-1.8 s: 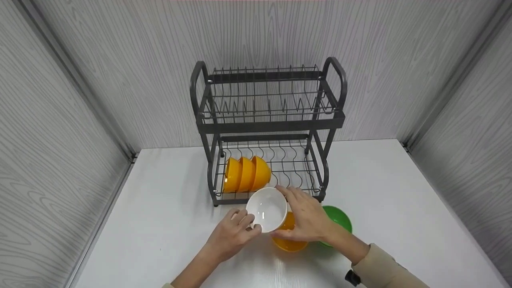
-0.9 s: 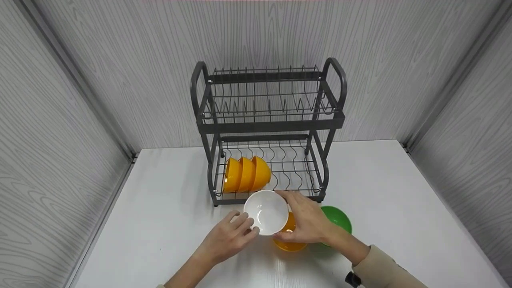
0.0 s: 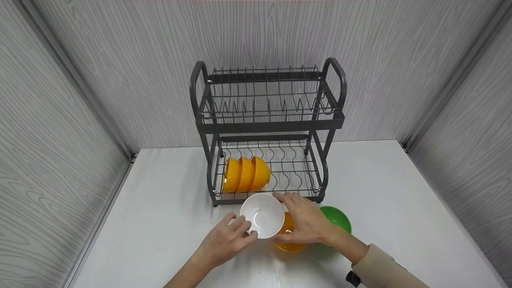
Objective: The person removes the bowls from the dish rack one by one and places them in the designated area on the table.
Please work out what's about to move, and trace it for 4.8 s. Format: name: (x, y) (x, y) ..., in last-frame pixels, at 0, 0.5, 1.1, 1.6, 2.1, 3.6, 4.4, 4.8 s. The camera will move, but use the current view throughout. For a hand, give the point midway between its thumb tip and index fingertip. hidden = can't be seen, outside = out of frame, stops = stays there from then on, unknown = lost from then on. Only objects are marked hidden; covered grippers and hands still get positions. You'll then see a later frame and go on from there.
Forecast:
white bowl: (262, 215) (258, 217) (253, 220) (251, 221) (249, 225) (249, 233) stops
left hand: (247, 229) (244, 231) (240, 232) (239, 235) (237, 238) (236, 246) stops
right hand: (270, 210) (287, 197) (299, 193) (301, 193) stops

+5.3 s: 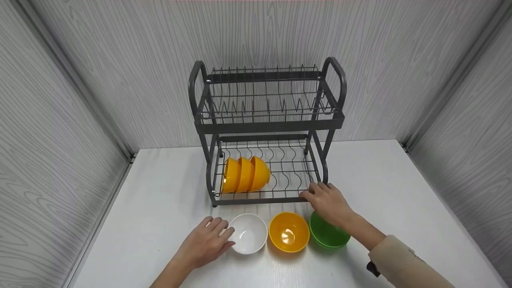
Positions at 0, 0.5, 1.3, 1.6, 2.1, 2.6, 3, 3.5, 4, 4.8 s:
left hand: (229, 232) (223, 217) (217, 200) (219, 200) (218, 198) stops
right hand: (302, 192) (303, 192) (302, 192) (302, 193) (302, 192) (302, 193) (302, 192) (301, 193) (295, 188) (279, 179)

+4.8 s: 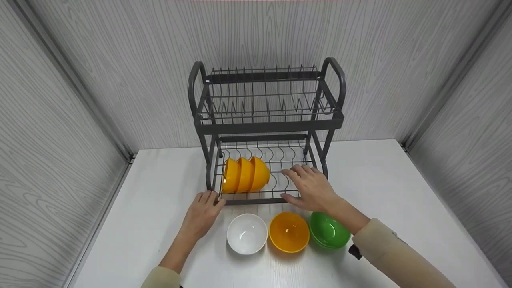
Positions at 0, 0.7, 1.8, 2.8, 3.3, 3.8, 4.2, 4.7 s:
right hand: (279, 179) (263, 172) (253, 168) stops

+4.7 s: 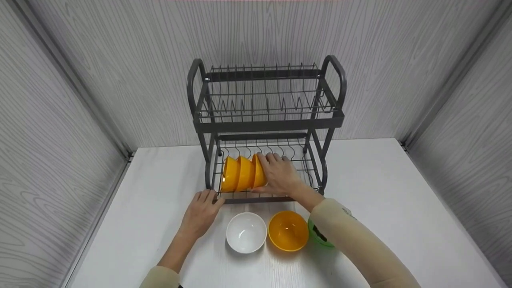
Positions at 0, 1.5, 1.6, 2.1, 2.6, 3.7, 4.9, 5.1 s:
orange bowl: (260, 171) (268, 171) (270, 171) (273, 171) (276, 174) (280, 184) (285, 190) (285, 192)
left hand: (214, 196) (214, 197) (215, 196) (214, 196) (214, 196) (214, 196) (228, 199) (235, 202)
right hand: (251, 169) (261, 168) (263, 168) (266, 168) (270, 172) (275, 181) (281, 187) (281, 189)

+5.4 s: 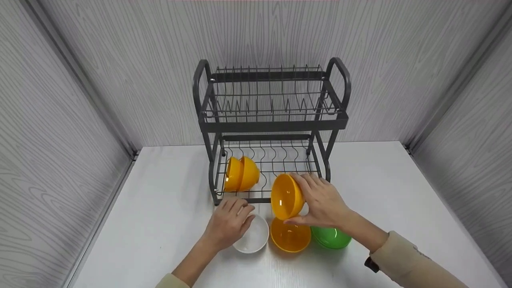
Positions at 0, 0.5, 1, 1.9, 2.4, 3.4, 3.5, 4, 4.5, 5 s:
orange bowl: (287, 197) (286, 202) (285, 207) (284, 213) (284, 215) (288, 218) (288, 219) (289, 221) (291, 223) (292, 226)
left hand: (250, 207) (263, 216) (269, 219) (270, 225) (270, 226) (271, 230) (271, 230) (272, 230) (274, 232) (275, 233)
right hand: (283, 193) (282, 199) (282, 204) (281, 210) (283, 210) (287, 213) (287, 214) (286, 215) (285, 218) (286, 220)

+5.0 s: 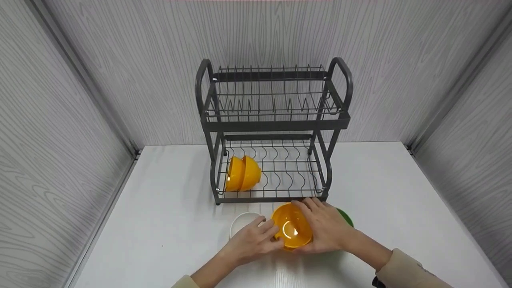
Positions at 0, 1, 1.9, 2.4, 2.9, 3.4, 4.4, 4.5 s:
left hand: (276, 232) (276, 233) (273, 237) (273, 237) (273, 238) (274, 238) (257, 219) (254, 216)

